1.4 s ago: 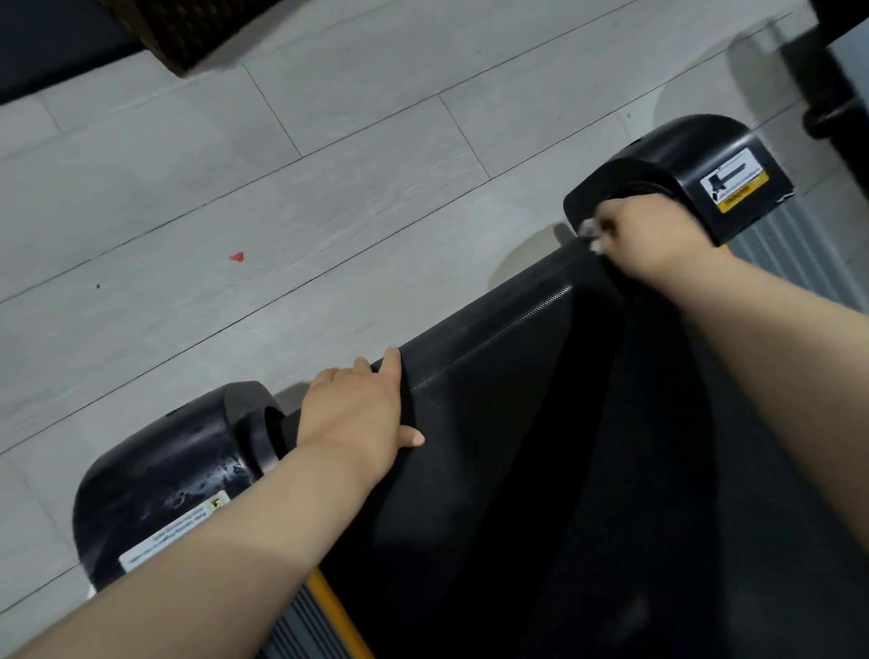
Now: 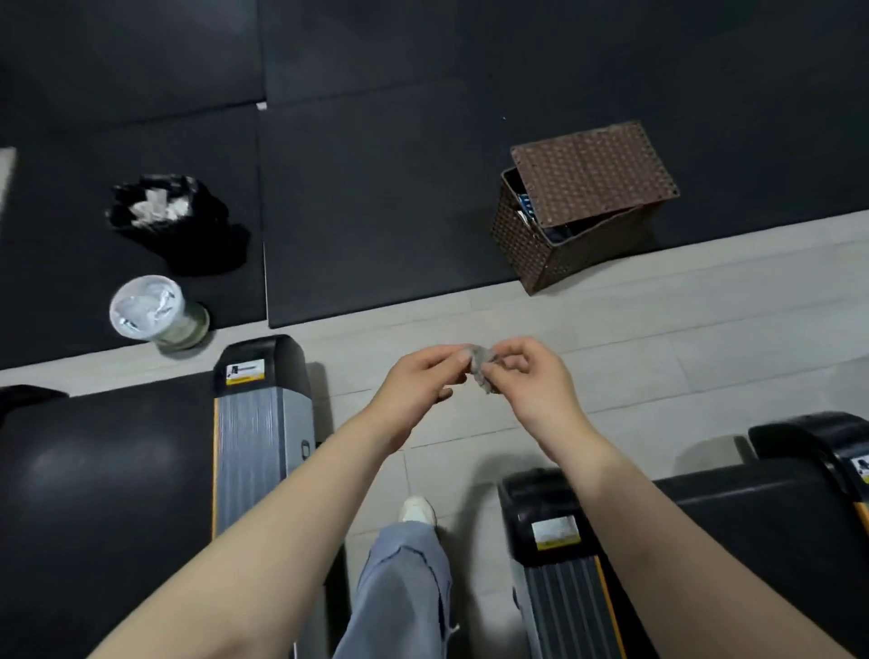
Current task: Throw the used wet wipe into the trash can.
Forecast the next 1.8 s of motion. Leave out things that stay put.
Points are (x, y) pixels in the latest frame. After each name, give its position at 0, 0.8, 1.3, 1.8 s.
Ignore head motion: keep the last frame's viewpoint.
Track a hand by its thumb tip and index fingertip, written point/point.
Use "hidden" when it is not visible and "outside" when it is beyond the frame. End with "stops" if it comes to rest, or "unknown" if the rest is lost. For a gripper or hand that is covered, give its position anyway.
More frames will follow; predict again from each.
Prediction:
crumpled used wet wipe: (481, 365) (193, 158) (90, 95) (46, 80)
left hand: (468, 355)/(482, 354) (190, 162)/(184, 154) (90, 97)/(79, 97) (47, 80)/(35, 88)
right hand: (484, 367)/(491, 356) (242, 112)/(227, 103) (172, 21)/(167, 27) (129, 20)/(120, 17)

